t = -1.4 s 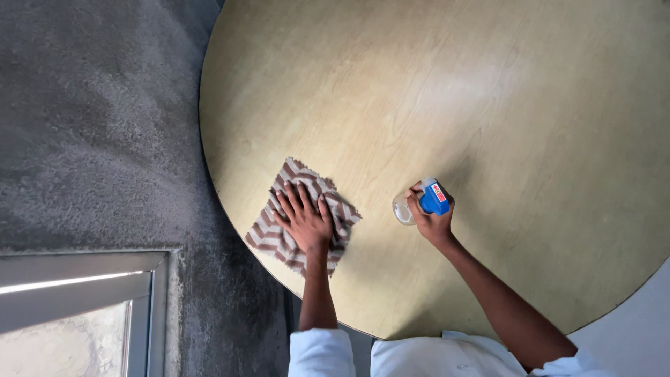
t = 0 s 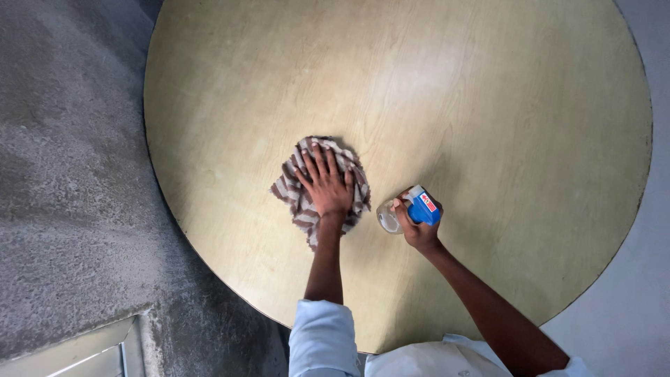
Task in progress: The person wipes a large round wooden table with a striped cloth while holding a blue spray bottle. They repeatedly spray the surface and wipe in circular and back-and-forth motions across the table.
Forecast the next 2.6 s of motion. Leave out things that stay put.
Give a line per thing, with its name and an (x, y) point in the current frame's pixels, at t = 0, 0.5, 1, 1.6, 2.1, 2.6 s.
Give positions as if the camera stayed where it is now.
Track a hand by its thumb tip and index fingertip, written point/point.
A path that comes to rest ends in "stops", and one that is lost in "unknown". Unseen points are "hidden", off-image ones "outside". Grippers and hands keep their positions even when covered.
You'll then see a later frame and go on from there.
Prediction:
brown and white striped cloth: (321, 192) (334, 212) (258, 243) (332, 250) (271, 256) (309, 243)
left hand: (351, 170)/(329, 148) (357, 207)/(345, 185) (268, 221)/(242, 213) (362, 242)/(345, 219) (277, 242)/(255, 229) (345, 229)/(330, 210)

